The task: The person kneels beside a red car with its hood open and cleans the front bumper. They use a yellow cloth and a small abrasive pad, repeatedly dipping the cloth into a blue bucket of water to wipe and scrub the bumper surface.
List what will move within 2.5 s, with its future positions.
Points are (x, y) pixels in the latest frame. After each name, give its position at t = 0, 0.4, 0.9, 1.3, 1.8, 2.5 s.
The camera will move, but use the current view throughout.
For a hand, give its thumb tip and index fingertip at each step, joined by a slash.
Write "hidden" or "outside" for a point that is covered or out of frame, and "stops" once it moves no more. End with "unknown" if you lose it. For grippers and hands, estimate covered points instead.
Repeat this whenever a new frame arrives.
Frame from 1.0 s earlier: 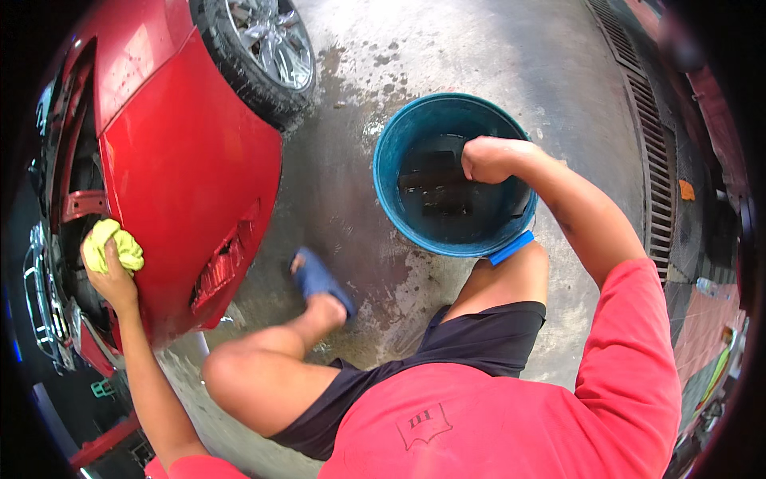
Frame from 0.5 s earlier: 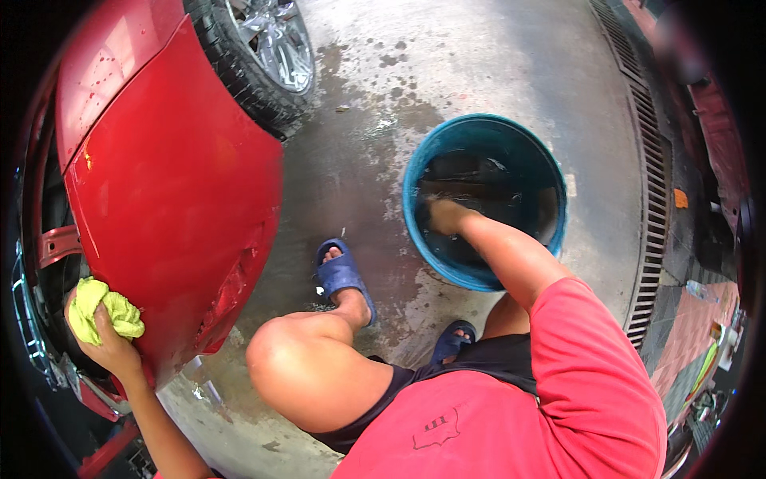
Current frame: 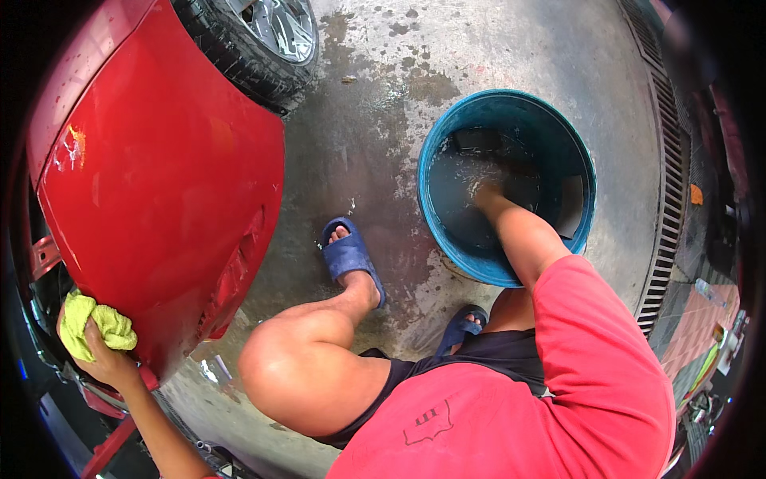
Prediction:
yellow cloth: (95, 326) (96, 316) (97, 316) (94, 319) (99, 307) (105, 315)
bunch of grey and yellow abrasive pads: hidden (458, 222) (458, 222) (436, 232) (464, 287) (564, 237)
left hand: (83, 321)/(72, 305) (86, 310)/(74, 293) (86, 310)/(74, 293) (83, 312)/(71, 295) (89, 301)/(77, 283) (98, 315)/(76, 305)
right hand: (469, 195)/(474, 190) (457, 190)/(455, 204) (473, 189)/(472, 179) (476, 228)/(479, 222) (492, 186)/(478, 180) (526, 173)/(516, 140)

